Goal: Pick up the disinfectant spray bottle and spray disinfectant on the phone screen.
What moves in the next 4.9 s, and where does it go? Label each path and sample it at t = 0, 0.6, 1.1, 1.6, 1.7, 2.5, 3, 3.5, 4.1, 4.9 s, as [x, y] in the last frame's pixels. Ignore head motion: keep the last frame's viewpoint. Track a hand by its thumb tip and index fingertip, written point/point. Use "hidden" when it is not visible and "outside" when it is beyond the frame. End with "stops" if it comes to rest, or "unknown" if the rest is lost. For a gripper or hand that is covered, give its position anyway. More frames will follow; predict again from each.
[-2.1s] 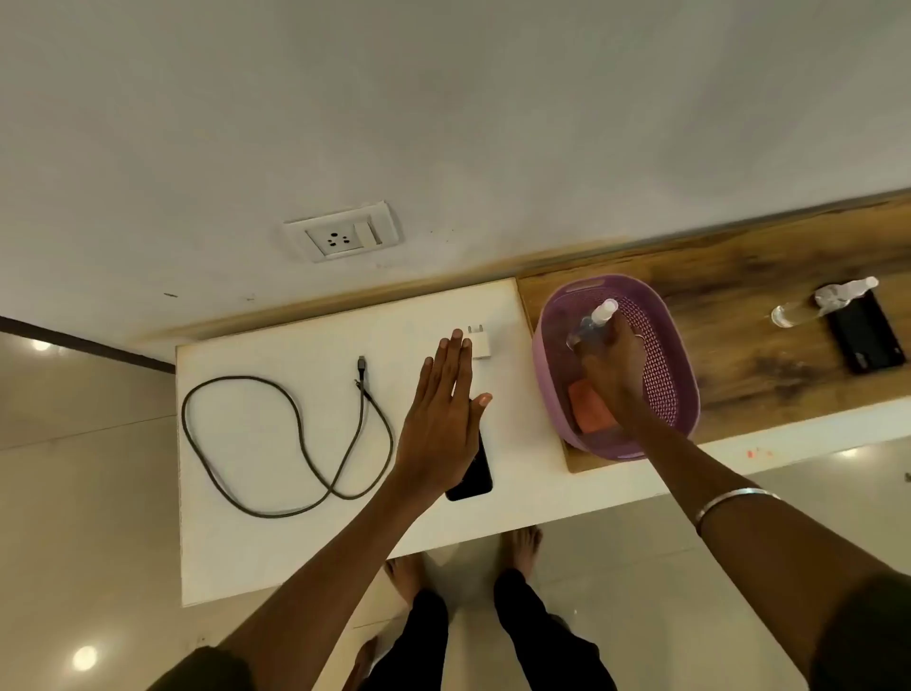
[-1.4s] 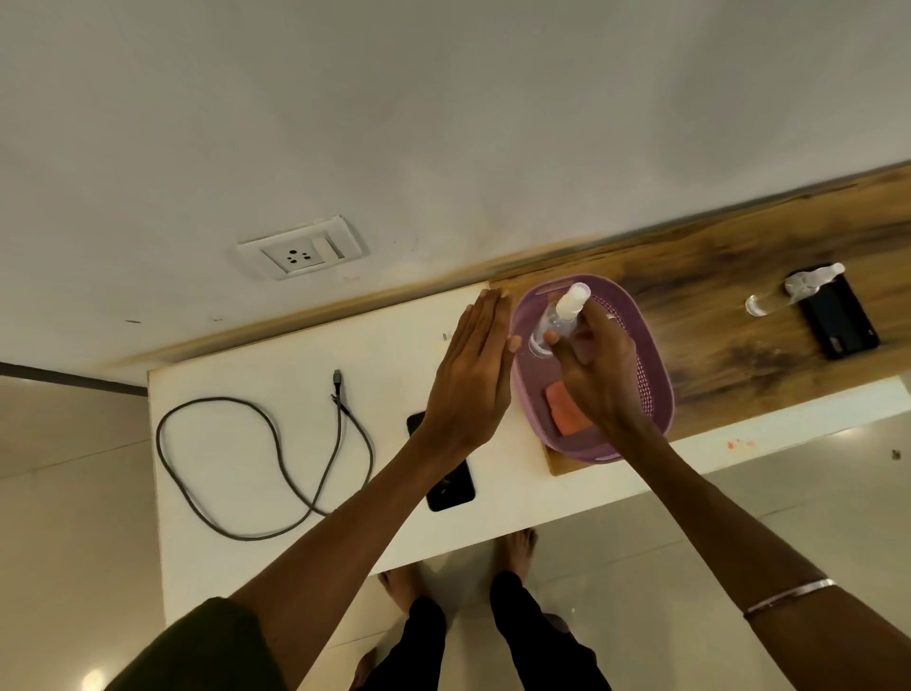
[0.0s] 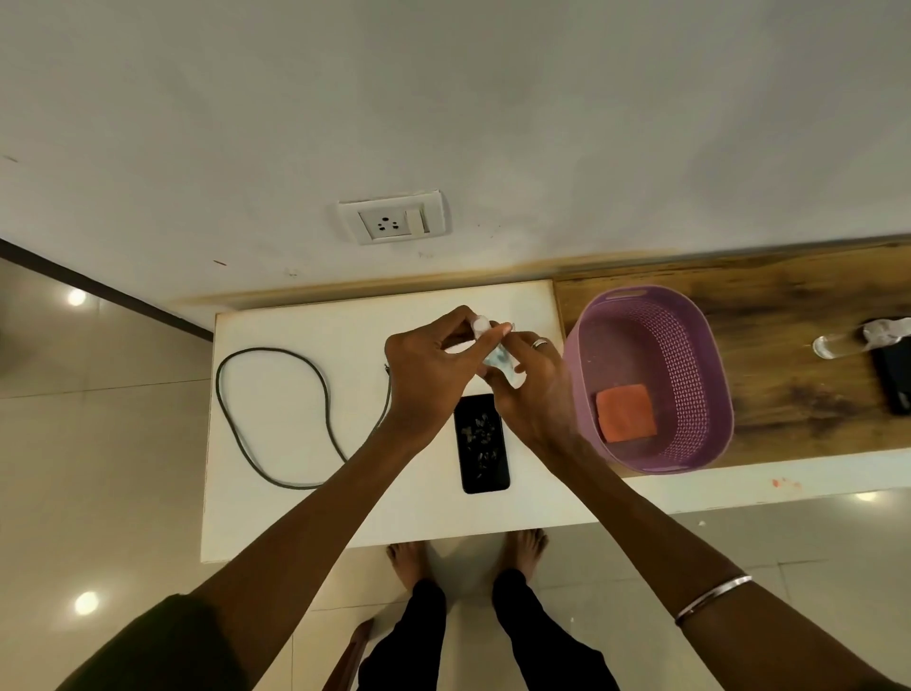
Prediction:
small clear spray bottle: [498, 353] [482, 352] [494, 374] [505, 382] [503, 388] [530, 401] [526, 445] [536, 446] [548, 449] [553, 454]
small clear bottle cap: [481, 325] [476, 325] [458, 322] hidden hidden hidden hidden hidden hidden hidden
left hand: [499, 326]/[489, 327] [473, 337]/[488, 330] [470, 329]/[460, 317] [435, 387]/[431, 374] [430, 394]/[429, 379] [463, 471]/[448, 382] [477, 500]/[461, 390] [475, 500]/[461, 391] [475, 499]/[461, 389] [429, 417]/[437, 372]
right hand: [480, 367]/[491, 332] [471, 365]/[479, 330] [482, 382]/[498, 344] [493, 394]/[509, 359] [493, 399]/[506, 366] [523, 396]/[533, 352] [501, 446]/[519, 401] [524, 444]/[529, 404] [536, 451]/[546, 410] [532, 455]/[558, 421]

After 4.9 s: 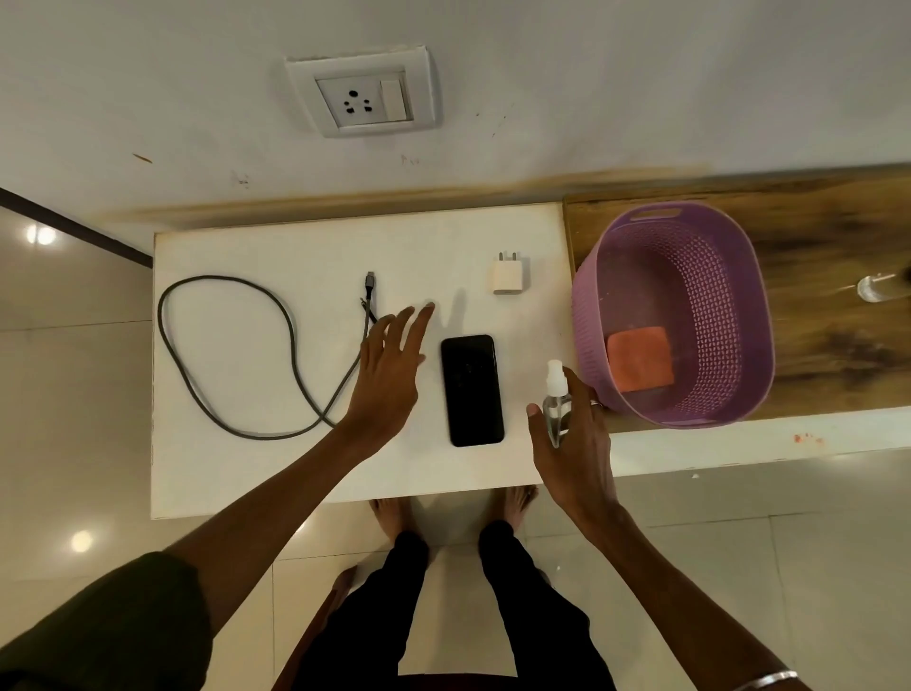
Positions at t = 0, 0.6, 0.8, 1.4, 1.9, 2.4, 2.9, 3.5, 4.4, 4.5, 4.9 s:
small clear spray bottle: [557, 405] [530, 376] [510, 352] [479, 309] [473, 303] [465, 327] [483, 313] [470, 316] [486, 304] [487, 304] [480, 299]
small clear bottle cap: hidden [433, 320] [453, 280] [460, 243] [453, 242] [471, 239] [474, 230] [463, 229] [465, 229] [467, 228] [467, 217]
left hand: [412, 360]/[421, 308] [433, 320]/[438, 307] [455, 284]/[462, 268] [456, 251]/[469, 226] [450, 250]/[470, 238] [466, 244]/[493, 238] [466, 241]/[468, 234] [451, 225]/[481, 224] [481, 242]/[483, 224] [484, 242]/[480, 224] [473, 228]/[490, 207]
right hand: [532, 405]/[565, 367] [505, 375]/[527, 344] [487, 350]/[506, 320] [453, 317]/[472, 285] [447, 301]/[459, 270] [458, 286]/[449, 282] [462, 290]/[464, 279] [456, 284]/[455, 274] [457, 285]/[461, 278] [458, 283]/[464, 273] [457, 272]/[458, 267]

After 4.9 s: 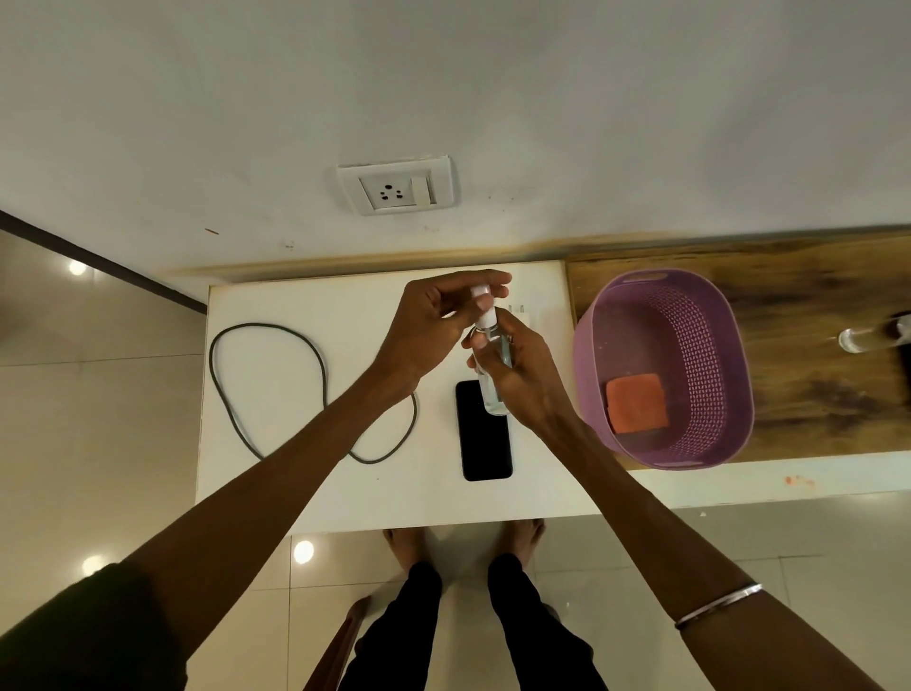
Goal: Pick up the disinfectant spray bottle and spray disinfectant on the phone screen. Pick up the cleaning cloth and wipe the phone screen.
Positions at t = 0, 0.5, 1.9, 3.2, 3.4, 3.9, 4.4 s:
small clear spray bottle: [491, 355] [500, 368] [646, 321] stops
small clear bottle cap: [481, 293] [487, 307] [672, 304] stops
orange cleaning cloth: [636, 402] [636, 402] [636, 402] [656, 365] [643, 345] [486, 379] [482, 389]
left hand: [486, 299]/[500, 282] [483, 310]/[506, 289] [466, 384]/[478, 367] [474, 478]/[449, 371] [472, 479]/[450, 369] [478, 489]/[457, 376] [480, 492]/[463, 385]
right hand: [472, 333]/[473, 327] [483, 347]/[480, 342] [626, 327]/[652, 296] [672, 372]/[669, 362] [641, 351]/[642, 338] [503, 393]/[494, 367] [479, 424]/[490, 378]

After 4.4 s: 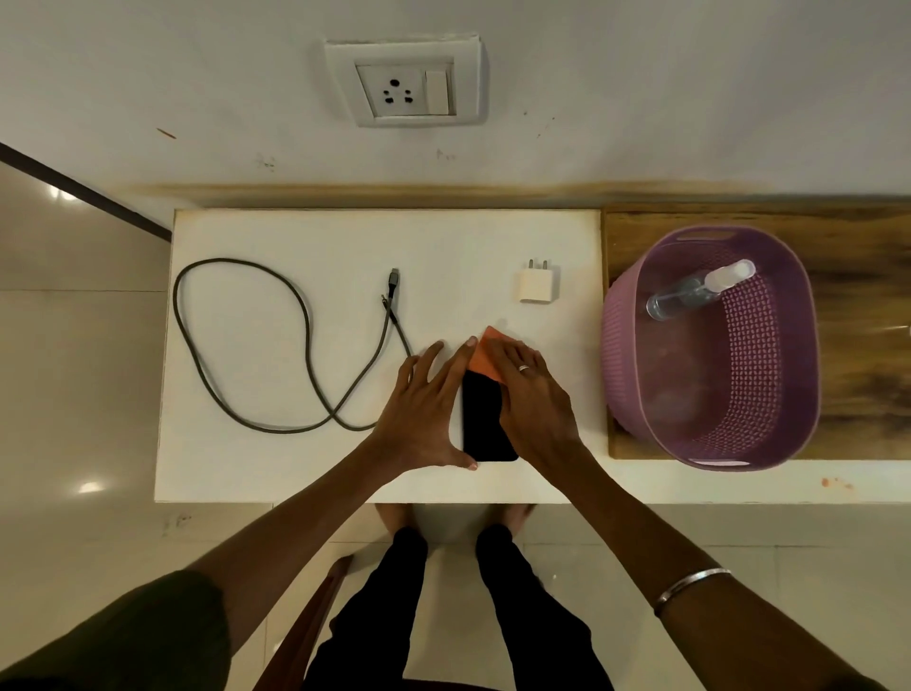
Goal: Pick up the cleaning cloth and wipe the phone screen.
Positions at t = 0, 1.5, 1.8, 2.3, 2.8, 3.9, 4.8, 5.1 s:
orange cleaning cloth: [491, 356] [479, 470] [476, 472] [477, 445] [484, 385] [492, 372] [502, 390] [489, 402]
left hand: [480, 472]/[468, 350] [475, 462]/[463, 346] [467, 457]/[463, 348] [472, 450]/[463, 352] [477, 473]/[464, 354] stops
right hand: [484, 396]/[500, 344] [468, 518]/[478, 457] [468, 521]/[477, 454] [490, 498]/[473, 436] [484, 430]/[470, 366] [460, 423]/[479, 368] [457, 446]/[484, 383] [459, 462]/[474, 397]

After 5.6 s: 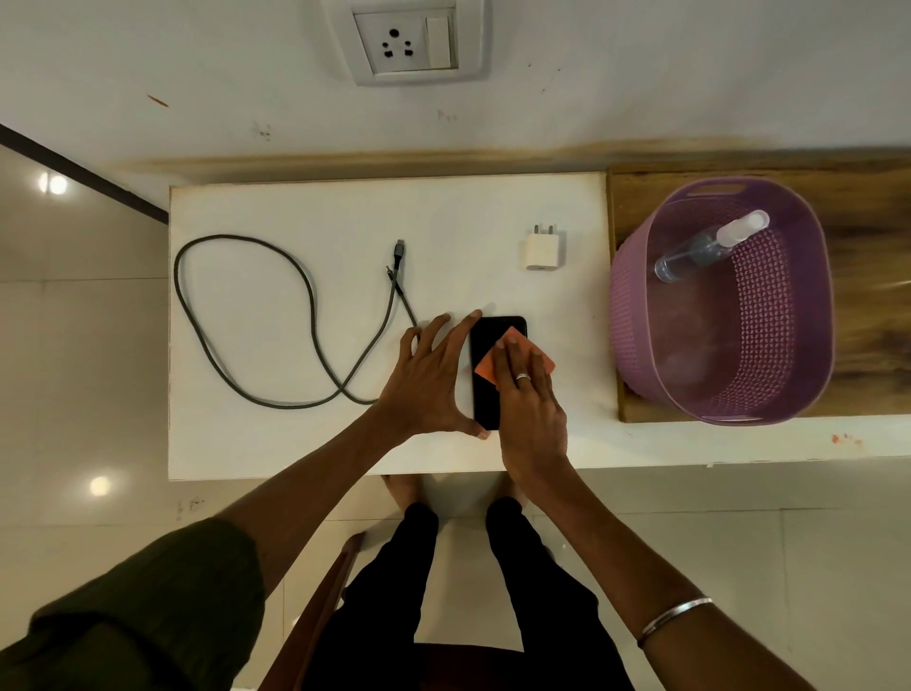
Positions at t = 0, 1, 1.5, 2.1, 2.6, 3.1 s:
orange cleaning cloth: [514, 365] [501, 385] [515, 383] [490, 404] [522, 400] [496, 416]
right hand: [482, 409]/[508, 345] [492, 427]/[490, 379] [502, 428]/[501, 373] [504, 453]/[478, 401] [512, 448]/[509, 391] [504, 468]/[482, 414]

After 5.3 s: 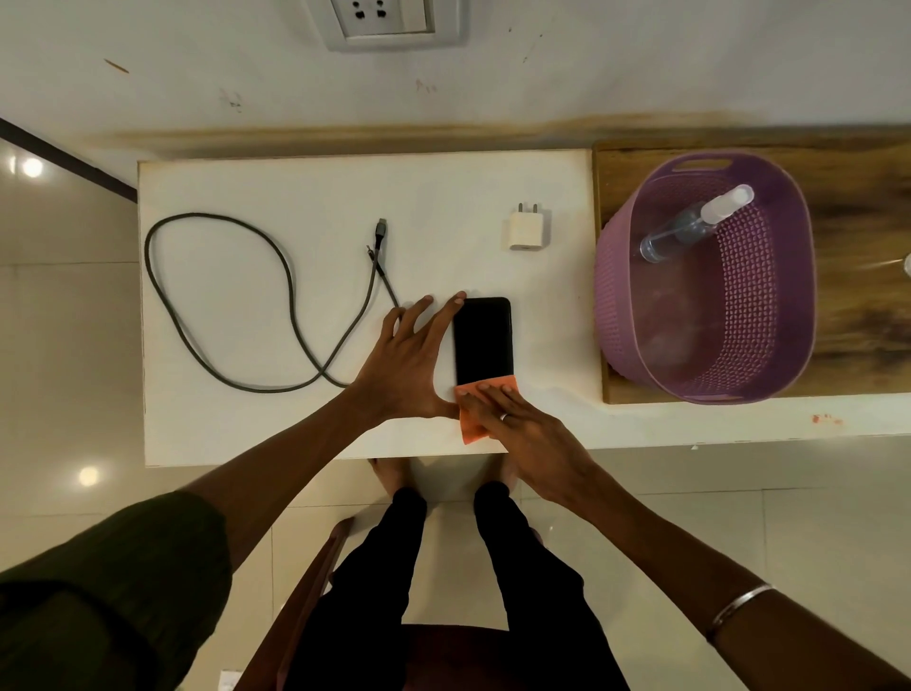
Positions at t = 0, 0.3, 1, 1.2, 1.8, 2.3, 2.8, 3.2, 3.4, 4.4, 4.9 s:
orange cleaning cloth: [487, 407] [484, 398] [478, 333] [481, 326] [503, 315] [517, 362] [510, 416] [488, 419] [485, 402] [513, 320] [484, 327]
right hand: [500, 430]/[461, 409] [497, 404]/[460, 400] [477, 374]/[465, 319] [475, 366]/[466, 319] [487, 352]/[492, 296] [520, 413]/[512, 348] [506, 459]/[499, 397] [493, 463]/[477, 400] [494, 451]/[471, 387] [479, 373]/[502, 303] [442, 380]/[464, 315]

